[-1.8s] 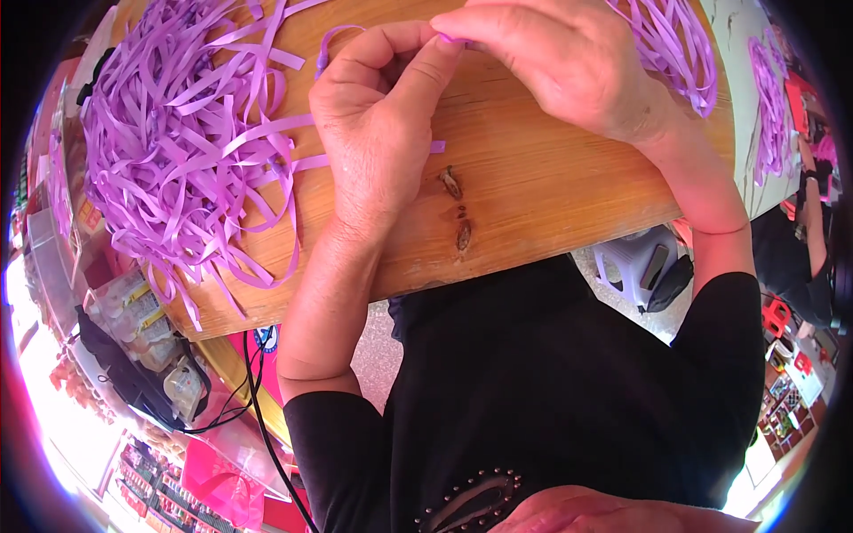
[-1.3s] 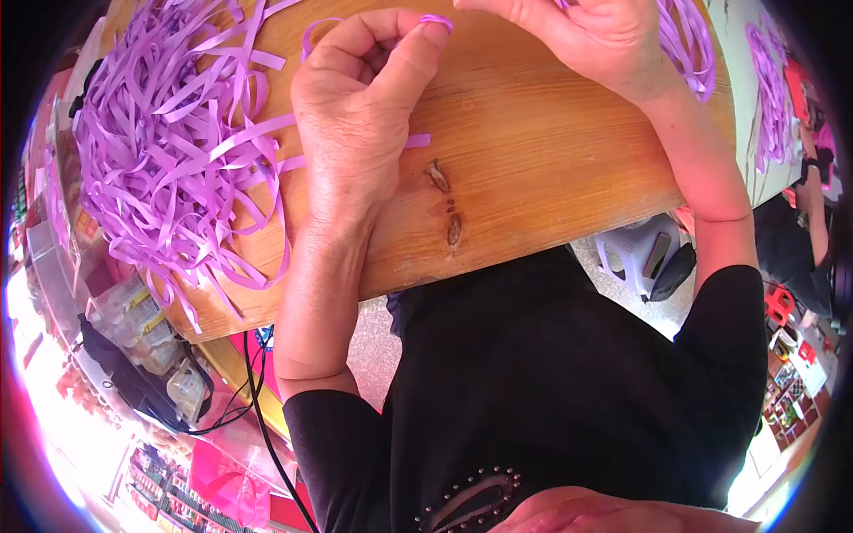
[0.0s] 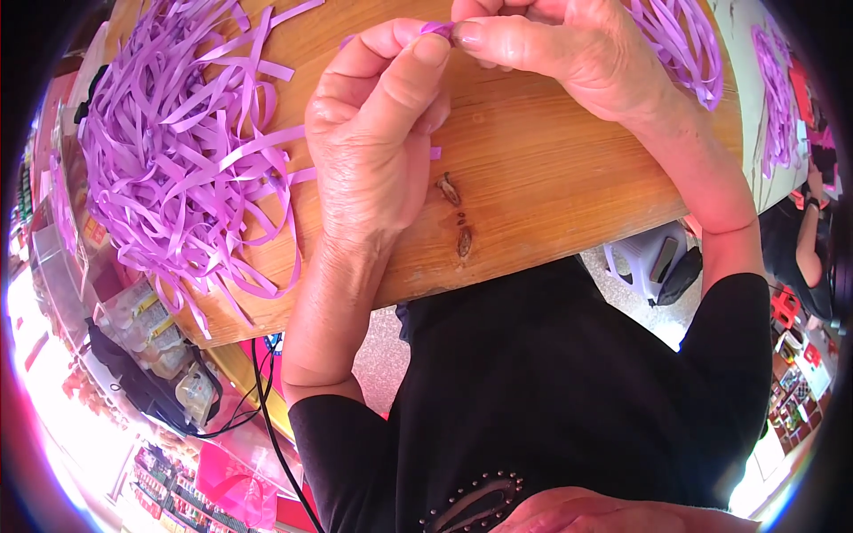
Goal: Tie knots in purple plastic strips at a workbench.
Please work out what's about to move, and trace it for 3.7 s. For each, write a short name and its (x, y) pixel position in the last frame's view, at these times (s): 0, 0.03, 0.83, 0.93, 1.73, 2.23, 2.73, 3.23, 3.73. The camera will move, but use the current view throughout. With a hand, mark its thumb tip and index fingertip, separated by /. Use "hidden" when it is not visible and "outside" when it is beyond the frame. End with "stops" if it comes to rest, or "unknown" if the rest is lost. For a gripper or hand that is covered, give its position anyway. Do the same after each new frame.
purple strip with plastic clasp ends: (437, 29) (440, 29) (422, 36) (430, 36) (435, 44) (456, 44) (454, 58) (457, 60) (446, 58)
left hand: (421, 41)/(427, 31) (419, 46)/(427, 33) (408, 58)/(418, 44) (422, 56)/(427, 42) (419, 56)/(429, 43) (446, 64)/(437, 46) (433, 71)/(432, 52) (440, 80)/(431, 65) (424, 76)/(417, 59)
right hand: (471, 33)/(464, 34) (482, 44)/(469, 40) (476, 47)/(466, 26) (495, 63)/(476, 40) (498, 44)/(486, 26) (517, 26)/(512, 11) (480, 72)/(439, 17) (517, 46)/(509, 34) (510, 60)/(478, 5)

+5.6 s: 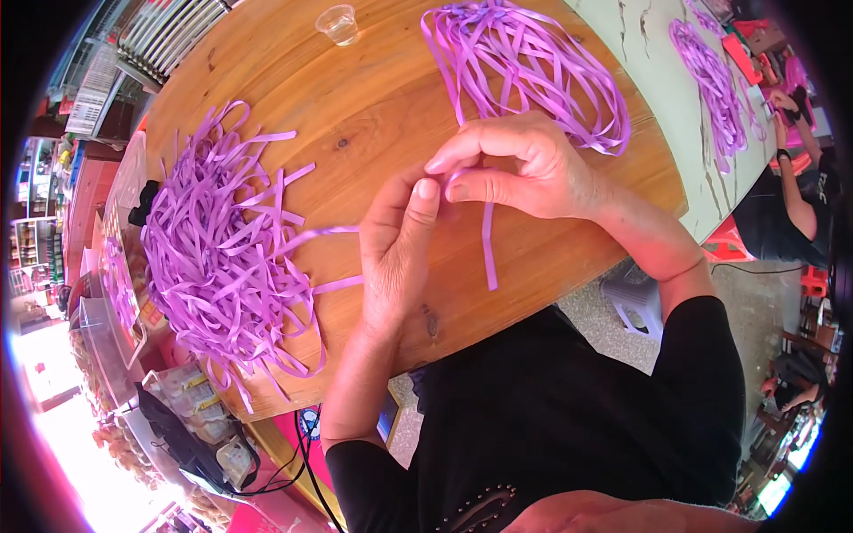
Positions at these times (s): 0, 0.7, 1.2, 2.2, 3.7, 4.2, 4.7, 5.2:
purple strip with plastic clasp ends: (452, 180) (367, 209) (439, 157) (439, 171) (357, 226) (444, 171) stops
left hand: (423, 193)/(419, 168) (447, 173)/(435, 143) (421, 172)/(418, 168) (426, 170)/(420, 156) (444, 180)/(441, 173) (450, 175)/(444, 170) (439, 174)/(442, 165) (432, 176)/(438, 161)
right hand: (458, 194)/(442, 175) (465, 166)/(444, 152) (490, 120)/(482, 101) (470, 182)/(440, 173) (476, 157)/(453, 154) (471, 167)/(465, 148) (470, 166)/(468, 165) (479, 164)/(471, 147)

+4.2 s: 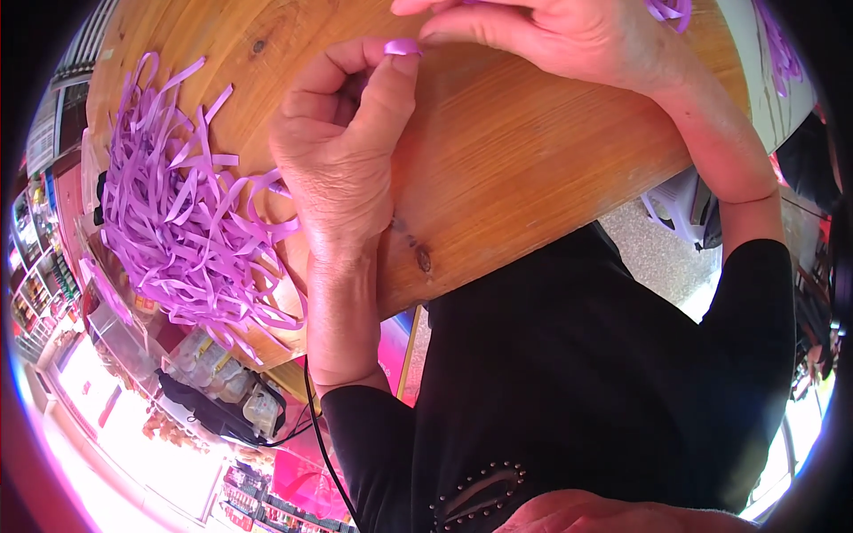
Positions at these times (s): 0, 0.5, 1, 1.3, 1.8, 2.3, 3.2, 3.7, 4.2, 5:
purple strip with plastic clasp ends: (401, 48) (398, 42) (385, 39) (397, 39) (402, 61) (358, 109) (344, 113) (307, 71) (315, 160) (273, 214)
left hand: (410, 53)/(403, 47) (386, 56)/(392, 40) (371, 63)/(380, 36) (386, 51)/(405, 37) (427, 67)/(410, 39) (399, 72)/(396, 53) (386, 82)/(377, 72) (303, 112)/(284, 89) (250, 208)/(229, 188) (281, 216)/(233, 190)
right hand: (445, 35)/(426, 6) (438, 34)/(436, 33) (451, 27)/outside (463, 40)/(442, 15) (489, 22)/(479, 7) (461, 42)/outside (463, 53)/(402, 2) unknown

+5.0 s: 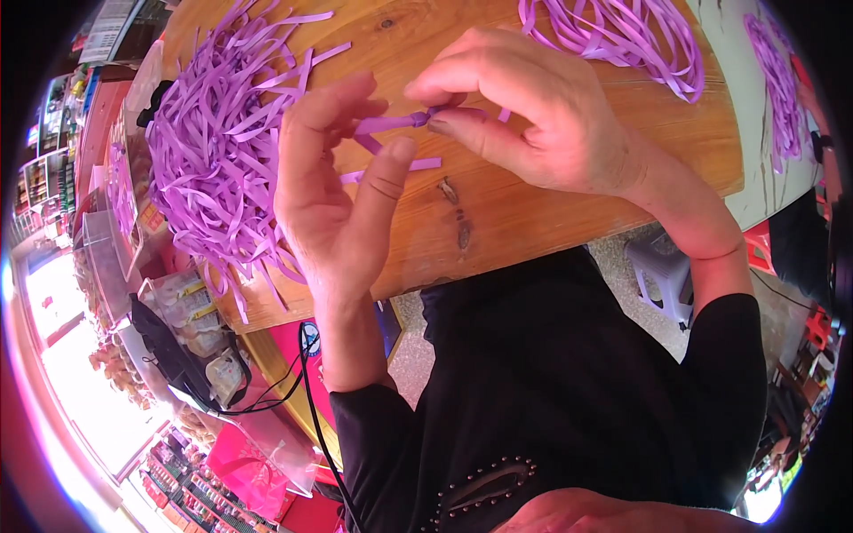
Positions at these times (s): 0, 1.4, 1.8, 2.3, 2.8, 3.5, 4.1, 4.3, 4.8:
purple strip with plastic clasp ends: (393, 123) (381, 110) (380, 97) (383, 65) (472, 141) (475, 134) (474, 125) (467, 125) (482, 125)
left hand: (394, 130)/(368, 93) (192, 251)/(192, 249) (181, 277)/(181, 271) (156, 264)/(161, 256) (293, 151)/(323, 129) (439, 138)/(450, 137) (441, 134)/(465, 133) (456, 136)/(479, 136) (445, 130)/(471, 133)
right hand: (445, 118)/(420, 90) (675, 44)/(667, 33) (722, 27)/(715, 9) (726, 16)/outside outside (514, 109)/(482, 67) (507, 124)/(480, 97) (504, 121)/(478, 95) (508, 115)/(486, 86)

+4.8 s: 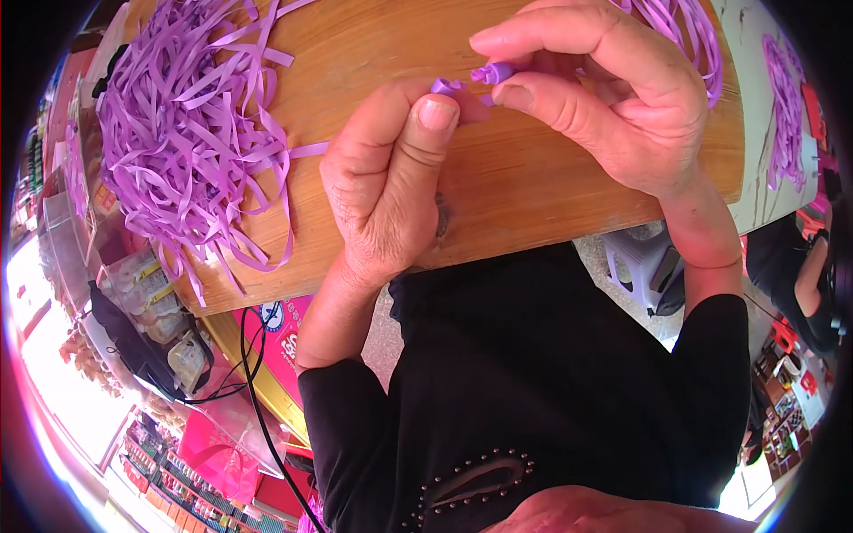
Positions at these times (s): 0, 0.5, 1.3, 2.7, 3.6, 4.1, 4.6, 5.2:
purple strip with plastic clasp ends: (485, 99) (477, 103) (491, 116) (507, 170) (485, 169) (507, 136) (504, 132) (502, 123)
left hand: (435, 99)/(467, 105) (449, 107)/(435, 76) (457, 70)/(473, 44) (462, 74)/(444, 29) (448, 93)/(436, 58) (482, 98)/(464, 42) (456, 89)/(451, 70) (456, 93)/(454, 61)
right hand: (522, 91)/(503, 51) (530, 85)/(501, 41) (518, 81)/outside (528, 71)/(487, 11) (510, 87)/(467, 38) (492, 96)/(467, 95) (529, 82)/(501, 26) (538, 74)/(529, 33)

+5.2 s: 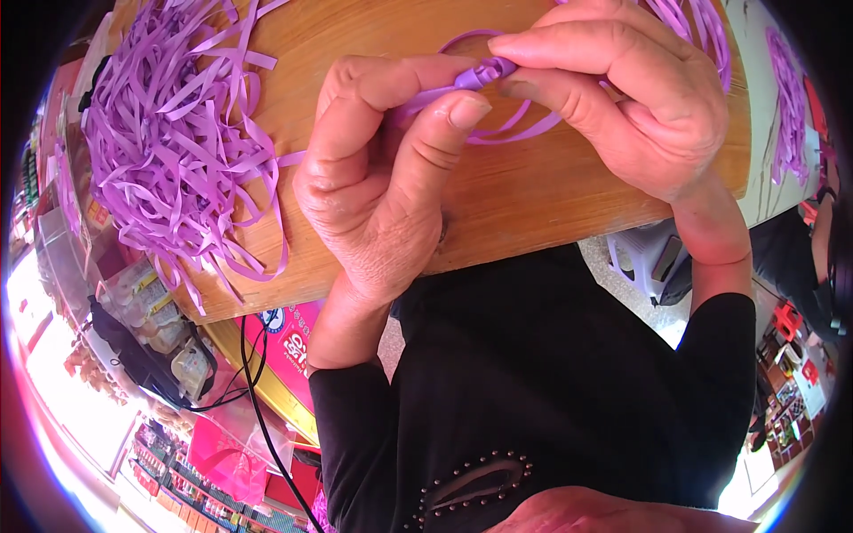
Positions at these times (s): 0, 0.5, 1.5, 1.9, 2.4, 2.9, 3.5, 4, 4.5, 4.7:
purple strip with plastic clasp ends: (504, 131) (494, 117) (484, 103) (503, 99) (500, 113) (513, 116) (501, 108) (496, 90) (643, 35) (739, 43)
left hand: (453, 98)/(449, 62) (462, 105)/(463, 82) (469, 109)/(460, 95) (499, 125)/(491, 102) (480, 131)/(502, 113) (486, 142)/(509, 128) (487, 127)/(494, 122) (431, 91)/(472, 61) (445, 92)/(422, 49) (487, 102)/(487, 75)
right hand: (543, 75)/(534, 30) (542, 94)/(531, 67) (521, 111)/(496, 65) (520, 124)/(509, 90) (532, 132)/(530, 109) (505, 133)/(522, 112) (499, 138)/(514, 109) (544, 79)/(532, 40) unknown

